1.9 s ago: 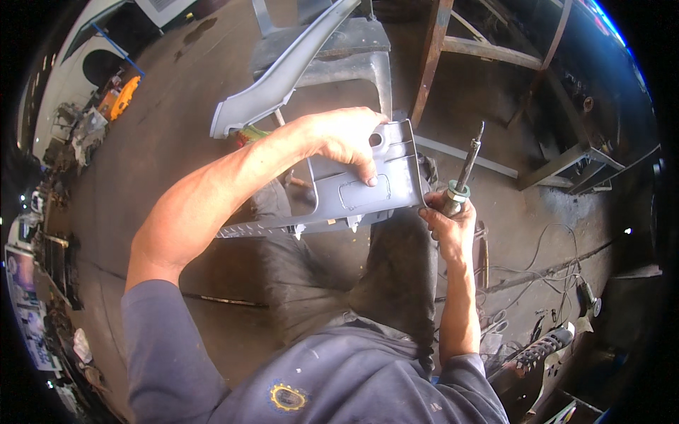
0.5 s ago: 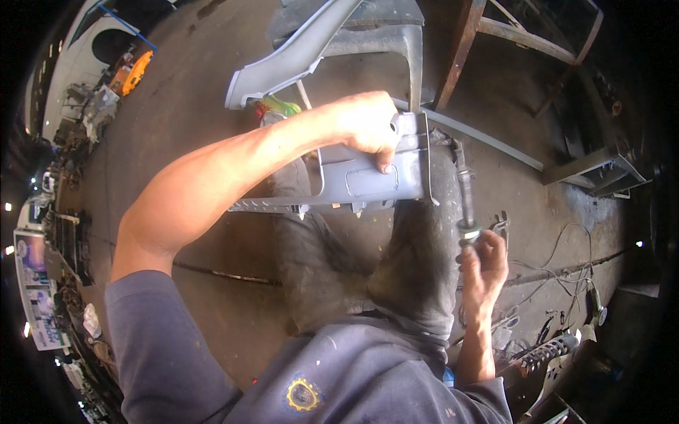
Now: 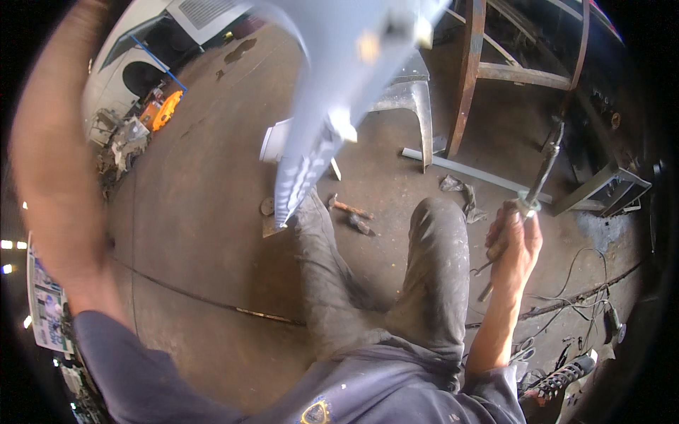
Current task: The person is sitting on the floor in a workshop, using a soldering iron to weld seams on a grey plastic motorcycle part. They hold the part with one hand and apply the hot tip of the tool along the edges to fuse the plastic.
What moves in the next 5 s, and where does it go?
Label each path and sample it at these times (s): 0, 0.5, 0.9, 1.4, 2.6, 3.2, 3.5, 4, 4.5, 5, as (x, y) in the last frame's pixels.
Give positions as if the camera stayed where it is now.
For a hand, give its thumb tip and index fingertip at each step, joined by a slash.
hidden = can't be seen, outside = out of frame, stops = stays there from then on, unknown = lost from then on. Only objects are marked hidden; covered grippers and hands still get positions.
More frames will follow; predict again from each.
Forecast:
grey plastic trim panel with slot: (345, 64) (423, 156) (447, 193) (440, 215) (397, 219) (429, 227) (427, 228) (424, 230) (425, 227) (427, 224)
soldering iron: (528, 201) (634, 229) (538, 228) (488, 230) (508, 291) (469, 327) (462, 315) (453, 300) (452, 295) (459, 272)
right hand: (517, 210)/(511, 202) (612, 217)/(611, 204) (507, 231)/(522, 211) (464, 242)/(473, 231) (483, 293)/(493, 284) (469, 346)/(476, 327) (474, 337)/(477, 317) (470, 320)/(469, 305) (473, 313)/(467, 299) (484, 286)/(475, 271)

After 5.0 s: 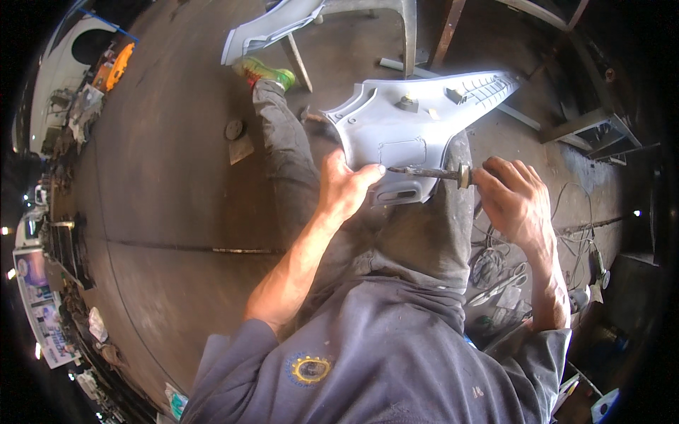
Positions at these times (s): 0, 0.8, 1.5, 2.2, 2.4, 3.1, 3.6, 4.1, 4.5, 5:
right hand: (488, 193)/(479, 174) (494, 190)/(485, 177) (487, 192)/(480, 181) (493, 193)/(488, 182) stops

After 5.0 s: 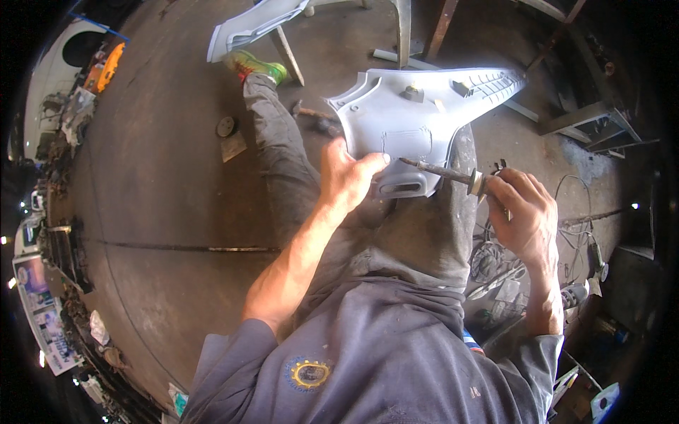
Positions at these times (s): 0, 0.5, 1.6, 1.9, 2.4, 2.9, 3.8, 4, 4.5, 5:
soldering iron: (471, 180) (475, 196) (460, 191) (463, 189) (488, 188) (489, 186) (477, 176) (477, 176) (479, 171) (482, 169)
left hand: (383, 156)/(378, 143) (393, 136)/(388, 128) (390, 136)/(386, 128) (389, 136)/(385, 130) (388, 135)/(388, 123) (389, 145)/(385, 112) (387, 142)/(390, 121) (386, 143)/(390, 122) (386, 143)/(389, 122) (391, 138)/(386, 114)
right hand: (496, 202)/(493, 182) (483, 225)/(485, 203) (477, 214)/(478, 195) (479, 214)/(481, 194) (493, 217)/(494, 198) (495, 210)/(496, 187) (494, 195)/(493, 163) (495, 195)/(494, 164) (498, 187)/(500, 170) (503, 186)/(503, 168)

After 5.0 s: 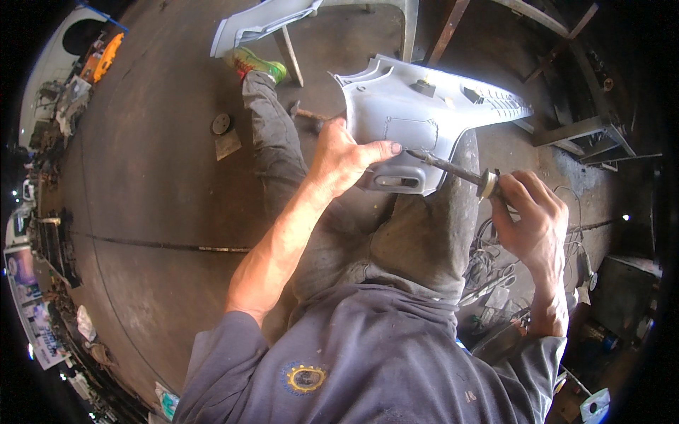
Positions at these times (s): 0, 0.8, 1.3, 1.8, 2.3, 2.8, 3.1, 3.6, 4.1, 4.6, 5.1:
left hand: (395, 147)/(391, 122) (393, 147)/(390, 119) (394, 148)/(389, 118) (391, 146)/(394, 115) (388, 143)/(395, 120) (385, 146)/(393, 124) (382, 141)/(390, 121) (384, 144)/(390, 119) (385, 145)/(389, 116) (381, 142)/(390, 119) (381, 141)/(391, 120)

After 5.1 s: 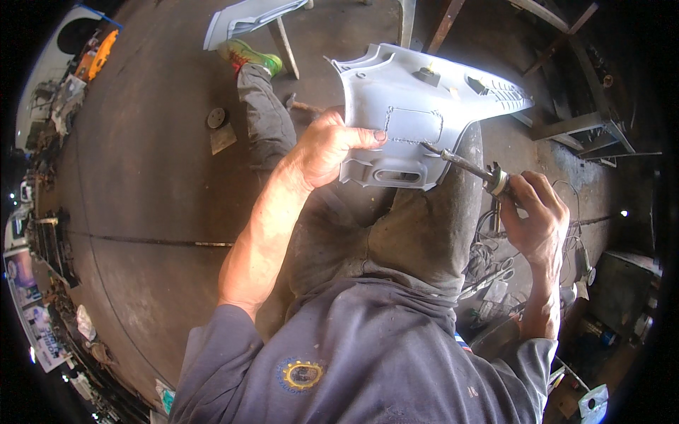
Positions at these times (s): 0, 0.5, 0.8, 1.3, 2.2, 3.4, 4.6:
grey plastic trim panel with slot: (422, 103) (420, 102) (430, 102) (431, 99) (393, 95) (416, 115) (435, 109)
soldering iron: (492, 179) (490, 177) (532, 187) (529, 161) (466, 64) (475, 92) (489, 181)
left hand: (382, 138)/(392, 116) (381, 137)/(390, 112) (379, 132)/(393, 110) (382, 129)/(386, 98) (320, 120)/(340, 87) (338, 142)/(359, 111) (389, 120)/(397, 99)
right hand: (509, 197)/(512, 179) (510, 196)/(512, 179) (538, 205)/(538, 193) (523, 189)/(521, 164) (461, 98)/(470, 78) (473, 128)/(487, 104) (500, 210)/(508, 185)

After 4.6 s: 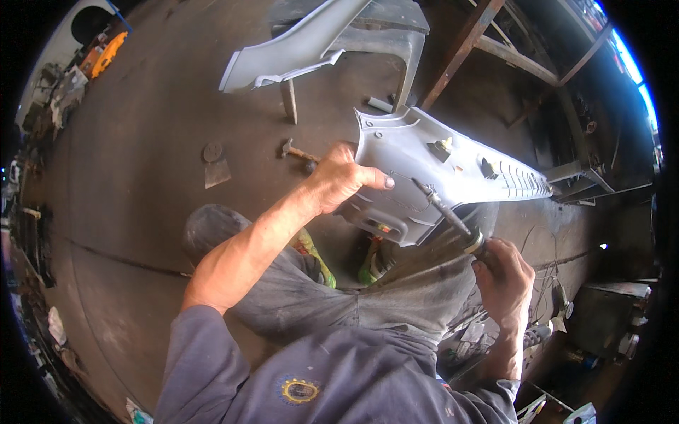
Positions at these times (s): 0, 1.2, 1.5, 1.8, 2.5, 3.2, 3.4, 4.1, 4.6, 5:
soldering iron: (471, 238) (467, 223) stops
right hand: (480, 263)/(488, 241) (485, 245)/(485, 225) (493, 249)/(495, 227) (487, 249)/(487, 227) (486, 243)/(485, 224) (488, 250)/(489, 227) (488, 250)/(488, 227) (490, 242)/(489, 223) (492, 242)/(492, 223) (489, 247)/(488, 225)

